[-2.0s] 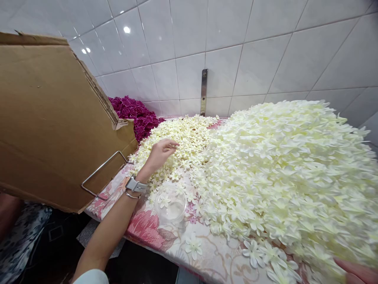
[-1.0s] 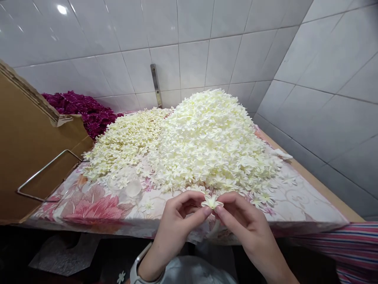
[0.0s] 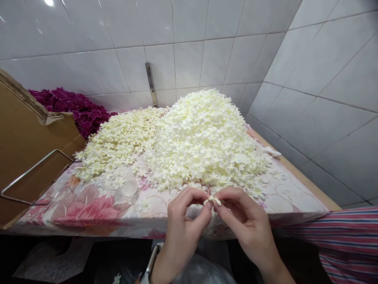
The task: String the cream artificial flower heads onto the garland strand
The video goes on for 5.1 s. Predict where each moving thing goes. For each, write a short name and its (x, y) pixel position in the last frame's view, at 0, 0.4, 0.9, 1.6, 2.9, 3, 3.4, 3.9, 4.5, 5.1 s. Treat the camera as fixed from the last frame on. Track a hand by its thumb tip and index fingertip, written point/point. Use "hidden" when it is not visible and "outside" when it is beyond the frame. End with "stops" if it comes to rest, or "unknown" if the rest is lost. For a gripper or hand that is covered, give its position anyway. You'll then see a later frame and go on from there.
cream artificial flower head: (212, 200) (211, 197) (203, 196) (199, 192) (194, 185) (194, 185) (206, 177) (206, 168) (207, 160) (206, 126)
left hand: (209, 202)/(211, 204) (210, 198)/(210, 201) (207, 199)/(197, 195) (202, 202)/(195, 195) (191, 189)/(191, 186) (193, 190)/(192, 187) (181, 188)/(180, 187) (177, 187)/(176, 187) stops
right hand: (216, 204)/(215, 203) (216, 199)/(216, 199) (213, 205)/(206, 199) (201, 193)/(203, 197) (196, 186)/(193, 185) (196, 186)/(192, 182) (204, 177)/(201, 174) (200, 169)/(200, 166) (202, 160)/(199, 157) (193, 132)/(203, 131)

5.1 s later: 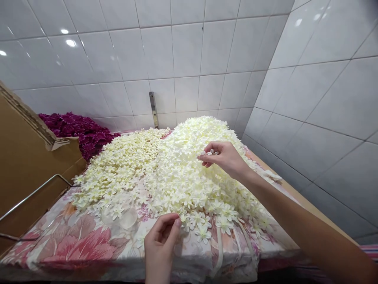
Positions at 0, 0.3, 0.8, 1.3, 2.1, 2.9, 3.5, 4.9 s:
cream artificial flower head: (207, 154) (205, 148) (208, 146) hidden hidden hidden hidden hidden
cream artificial flower head: hidden hidden hidden hidden (198, 217) (202, 240) hidden (197, 208)
left hand: (182, 218)/(178, 220) (183, 218)/(179, 220) (183, 219)/(180, 220) (185, 215)/(179, 211) (192, 216)/(192, 211) (199, 225)/(201, 228) (161, 241)/(165, 231) (194, 209)/(197, 217)
right hand: (196, 160)/(205, 158) (200, 153)/(199, 151) (202, 150)/(205, 153) (209, 146)/(214, 141) (198, 228)/(196, 217) (205, 234)/(202, 231) (223, 224)/(217, 221) (206, 209)/(206, 200)

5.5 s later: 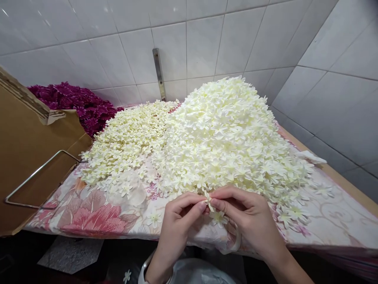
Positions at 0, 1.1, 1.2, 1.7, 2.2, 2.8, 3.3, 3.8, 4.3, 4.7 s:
cream artificial flower head: (209, 201) (226, 193) (231, 196) (219, 192) (222, 191) (222, 123) (231, 119) hidden hidden hidden
cream artificial flower head: hidden hidden hidden hidden hidden hidden hidden (187, 168) (198, 179) (195, 183)
left hand: (206, 203)/(212, 206) (193, 201)/(194, 208) (187, 199)/(189, 205) (203, 198)/(201, 191) (193, 189)/(196, 194) (167, 165)/(169, 158) (164, 166)/(167, 155) (188, 169)/(177, 156) (202, 182)/(191, 177) (199, 186)/(188, 181)
right hand: (211, 200)/(210, 205) (228, 197)/(224, 197) (231, 195)/(230, 198) (215, 195)/(215, 199) (217, 194)/(215, 198) (215, 127)/(218, 132) (223, 125)/(223, 125) (231, 117)/(236, 118) (220, 130)/(221, 131) (224, 125)/(221, 126)

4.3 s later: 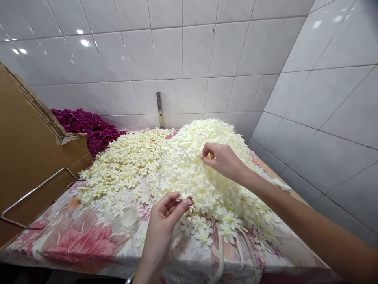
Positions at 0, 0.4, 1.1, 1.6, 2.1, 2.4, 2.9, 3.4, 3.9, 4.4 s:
cream artificial flower head: (186, 198) (184, 201) (189, 206) (193, 215) (197, 207) (195, 208) (197, 210) (196, 214) (197, 210) (208, 213)
left hand: (189, 200)/(181, 197) (187, 204)/(179, 201) (189, 205)/(190, 207) (199, 215)/(196, 223) (198, 210)/(200, 206) (194, 208)/(197, 211) (198, 211)/(200, 215) (196, 211)/(194, 218) (197, 211)/(199, 214) (200, 218)/(197, 223)
right hand: (206, 158)/(206, 159) (208, 155)/(206, 155) (201, 177)/(204, 183) (195, 226)/(195, 220) (206, 209)/(197, 209) (229, 160)/(223, 165) (208, 204)/(200, 207) (200, 219)/(198, 213) (201, 215)/(197, 211) (206, 213)/(210, 218)

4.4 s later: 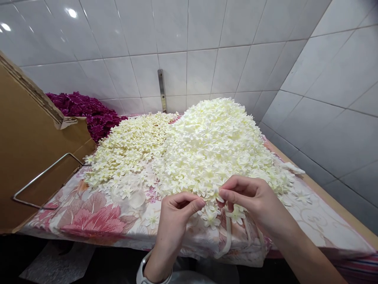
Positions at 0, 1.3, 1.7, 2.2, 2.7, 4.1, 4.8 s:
cream artificial flower head: (217, 196) (212, 189) (213, 190) (222, 198) (214, 190) (197, 181) (209, 176)
left hand: (208, 200)/(205, 205) (206, 194)/(210, 194) (208, 195)/(211, 191) (212, 196)/(213, 192) (209, 190)/(214, 197) (197, 180)/(199, 195) (201, 183)/(199, 175)
right hand: (216, 196)/(220, 201) (210, 193)/(214, 199) (211, 194)/(205, 196) (210, 206)/(227, 211) (216, 193)/(213, 198) (211, 186)/(197, 185) (204, 180)/(204, 189)

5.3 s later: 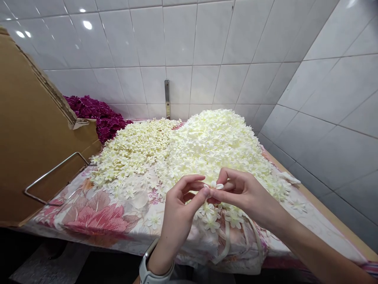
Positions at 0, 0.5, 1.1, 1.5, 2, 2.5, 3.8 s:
cream artificial flower head: (214, 187) (212, 191) (213, 192) (211, 195) (216, 197) (223, 200) (183, 154)
left hand: (209, 188)/(206, 181) (206, 191)/(201, 179) (213, 193)/(216, 196) (213, 193)/(211, 195) (217, 196)/(207, 189) (218, 204)/(224, 203) (187, 154)/(190, 153)
right hand: (210, 195)/(222, 192) (213, 191)/(217, 183) (224, 200)/(213, 195) (224, 207)/(214, 198) (225, 208)/(218, 199) (223, 201)/(227, 193) (234, 146)/(221, 143)

